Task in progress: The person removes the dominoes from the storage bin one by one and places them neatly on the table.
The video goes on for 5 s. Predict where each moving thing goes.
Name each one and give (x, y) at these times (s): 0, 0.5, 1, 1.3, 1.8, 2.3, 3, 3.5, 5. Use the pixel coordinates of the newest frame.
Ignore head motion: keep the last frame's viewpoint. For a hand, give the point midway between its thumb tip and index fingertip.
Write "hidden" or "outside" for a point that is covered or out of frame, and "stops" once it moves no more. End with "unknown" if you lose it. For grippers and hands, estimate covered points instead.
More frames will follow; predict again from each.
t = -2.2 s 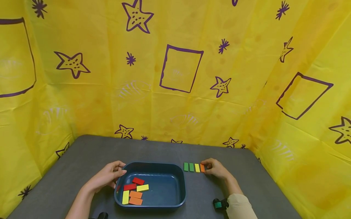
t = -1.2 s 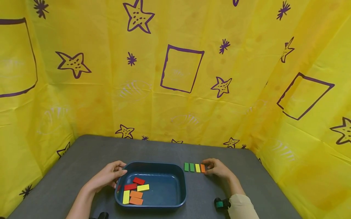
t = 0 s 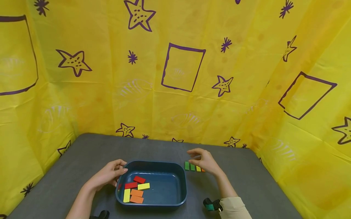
yellow domino: (144, 186) (144, 186) (144, 186) (144, 186) (143, 187) (143, 187) (144, 182) (149, 169) (198, 144)
right hand: (186, 158) (167, 163) (151, 172) (144, 180) (142, 188) (143, 189) (144, 185) (148, 173) (197, 148)

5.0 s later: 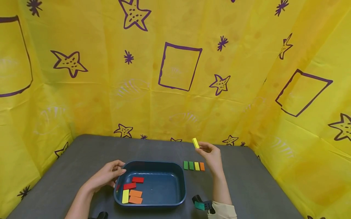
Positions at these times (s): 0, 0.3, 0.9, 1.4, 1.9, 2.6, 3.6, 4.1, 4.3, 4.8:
yellow domino: (196, 144) (204, 144) (209, 153) (209, 162) (208, 166) stops
right hand: (195, 147) (203, 148) (209, 157) (209, 166) (208, 171) (208, 172) (199, 159) (175, 158) (164, 162) (143, 169)

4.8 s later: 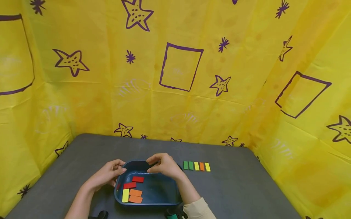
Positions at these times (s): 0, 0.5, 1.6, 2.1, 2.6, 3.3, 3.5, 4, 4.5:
red domino: (138, 179) (138, 179) (137, 179) (138, 179) (140, 175) (151, 164) (160, 156) (184, 146) (202, 146)
right hand: (144, 168) (134, 176) (137, 183) (138, 183) (140, 178) (150, 168) (159, 161) (183, 150) (201, 150)

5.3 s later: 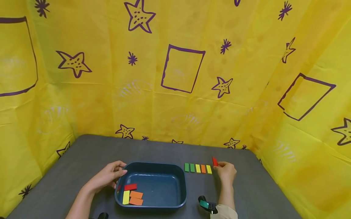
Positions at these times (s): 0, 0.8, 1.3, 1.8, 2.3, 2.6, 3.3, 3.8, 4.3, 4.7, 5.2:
red domino: (215, 162) (214, 168) stops
right hand: (216, 167) (215, 173) (215, 173) (217, 166) (207, 153) (188, 152) (146, 167) (130, 173) (131, 183) (132, 188) (131, 190)

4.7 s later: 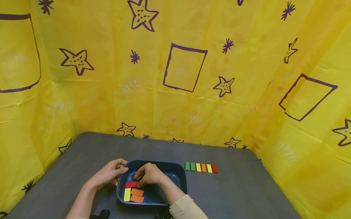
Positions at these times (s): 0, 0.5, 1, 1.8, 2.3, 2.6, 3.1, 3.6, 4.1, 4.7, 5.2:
red domino: (132, 184) (131, 184) (132, 185) (134, 179) (144, 167) (151, 163) (165, 156) (180, 152) (196, 151) (214, 157) (219, 162)
right hand: (133, 186) (132, 187) (133, 187) (134, 182) (144, 171) (151, 167) (165, 160) (180, 156) (196, 156) (214, 162) (220, 167)

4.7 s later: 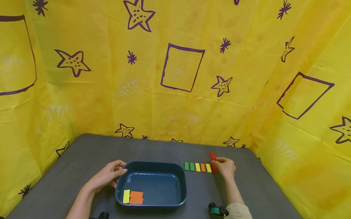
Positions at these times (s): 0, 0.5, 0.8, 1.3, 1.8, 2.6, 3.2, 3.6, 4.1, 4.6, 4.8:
red domino: (213, 157) (218, 162) (220, 166) (220, 167) stops
right hand: (213, 161) (219, 167) (221, 171) (220, 172) (220, 172) (219, 165) (206, 154) (190, 155) (166, 164) (142, 179) (137, 183)

